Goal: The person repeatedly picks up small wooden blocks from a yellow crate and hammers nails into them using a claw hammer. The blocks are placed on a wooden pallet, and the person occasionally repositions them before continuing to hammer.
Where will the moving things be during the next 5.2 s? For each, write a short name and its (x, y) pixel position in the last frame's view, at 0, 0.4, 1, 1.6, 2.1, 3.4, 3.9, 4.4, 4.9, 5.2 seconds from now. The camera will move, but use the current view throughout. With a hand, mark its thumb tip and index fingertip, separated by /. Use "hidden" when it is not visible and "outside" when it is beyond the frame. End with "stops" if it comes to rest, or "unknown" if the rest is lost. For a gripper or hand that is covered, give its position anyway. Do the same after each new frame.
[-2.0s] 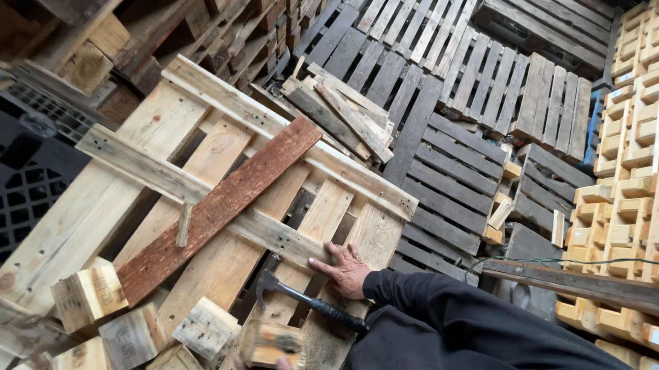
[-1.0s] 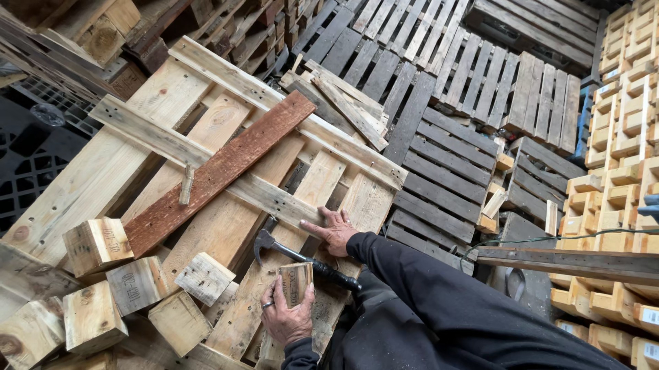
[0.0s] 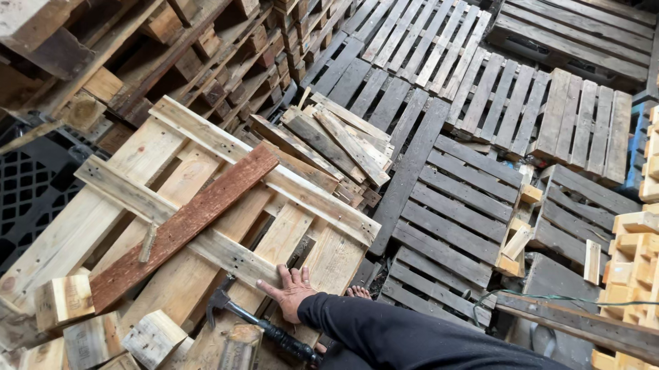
claw hammer: (259, 325) (259, 325) (259, 325) (259, 325) (276, 307) (265, 287) outside outside outside outside
stamped wooden block with dark edges: (240, 348) (242, 342) (242, 342) (253, 307) (254, 339) (242, 366) (247, 328) (239, 329) (239, 317) (242, 309)
left hand: (255, 357)/(225, 342) (256, 358)/(218, 338) outside/(233, 362) (300, 309)/(237, 292) (298, 298)/(271, 306) (303, 306)/(249, 339) (298, 281)/(239, 304) (293, 275)/(230, 304) (294, 269)/(237, 288) (284, 267)/(237, 289)
right hand: (289, 312)/(257, 284) (298, 305)/(264, 274) (311, 272)/(277, 249) (316, 234)/(290, 210) (313, 269)/(302, 257) (327, 208)/(324, 199) (354, 270)/(357, 268) (332, 249)/(346, 243) (331, 263)/(328, 258) (364, 218)/(324, 202)

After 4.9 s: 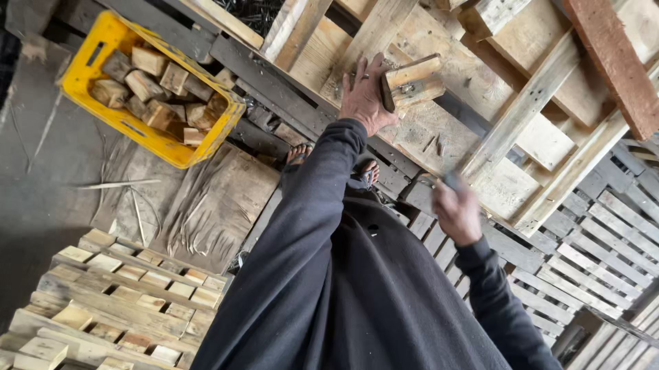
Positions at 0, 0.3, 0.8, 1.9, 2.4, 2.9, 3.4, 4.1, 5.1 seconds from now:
claw hammer: (451, 177) (630, 231) (479, 163) (415, 165) (434, 143) (423, 154) (406, 166) (422, 149) (380, 176)
stamped wooden block with dark edges: (413, 83) (412, 84) (403, 100) outside outside outside outside hidden hidden
left hand: (401, 126)/(391, 65) (400, 114)/(384, 62) (390, 128)/(374, 81) outside outside outside outside outside/(341, 20) outside
right hand: (449, 179)/(446, 173) (611, 251)/(595, 200) (434, 205)/(419, 213) (378, 202)/(376, 212) (397, 173)/(389, 184) (382, 190)/(377, 201) (367, 204)/(365, 210) (378, 180)/(373, 189) (341, 216)/(339, 218)

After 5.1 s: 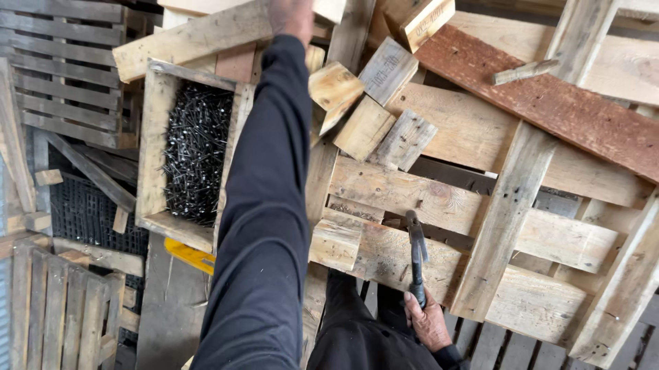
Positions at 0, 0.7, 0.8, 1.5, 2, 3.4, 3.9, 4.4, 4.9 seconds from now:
claw hammer: (417, 262) (454, 225) (458, 219) (442, 247) (479, 241) (441, 213) (478, 241) (477, 247) (451, 236)
pale wooden block with nail stains: (324, 9) (348, 199) (361, 204) (394, 186) (432, 176) (417, 180) (393, 182) (391, 174) (385, 185)
left hand: outside (369, 219)/(336, 182) (383, 230)/(367, 201) (396, 206)/(383, 158) (432, 209)/(420, 154) (414, 206)/(399, 157) (360, 170)/(393, 193) (396, 212)/(344, 181) (400, 203)/(366, 181)
right hand: (407, 295)/(407, 295) (438, 255)/(441, 258) (442, 250)/(444, 253) (432, 293)/(435, 290) (483, 277)/(477, 258) (457, 260)/(460, 271) (463, 290)/(460, 295) (463, 311)/(458, 299) (459, 282)/(460, 291)

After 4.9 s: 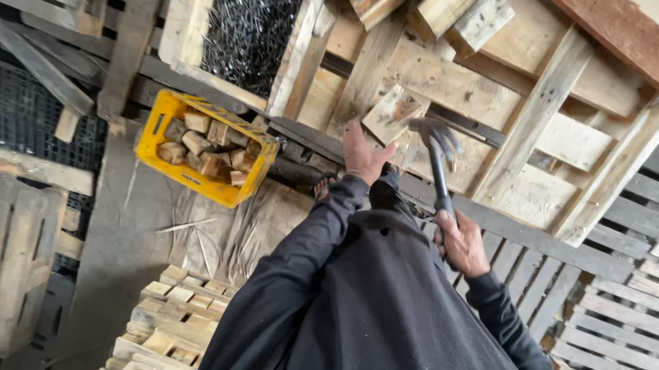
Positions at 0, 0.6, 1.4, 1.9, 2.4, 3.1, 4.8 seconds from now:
claw hammer: (439, 175) (451, 175) (387, 190) (443, 143) (505, 75) (462, 122) hidden
reddish-brown plank: (613, 39) (613, 39) (613, 39) (613, 39) (613, 39) (640, 17) hidden
pale wooden block with nail stains: (395, 114) outside (317, 8) (317, 8) (317, 8) (317, 8) hidden
light wooden block with orange streaks: hidden hidden outside (404, 33) (386, 169) (391, 157) (436, 138)
left hand: (399, 140)/(368, 116) (329, 47)/(337, 54) outside (375, 20)/(394, 9) (385, 180)/(369, 148) (386, 185)/(384, 140) (423, 152)/(429, 129)
right hand: (441, 214)/(437, 224) (434, 210)/(442, 210) (383, 220)/(394, 207) (466, 181)/(475, 168) (508, 115)/(515, 105) (574, 105)/(585, 88) (486, 90)/(531, 42)

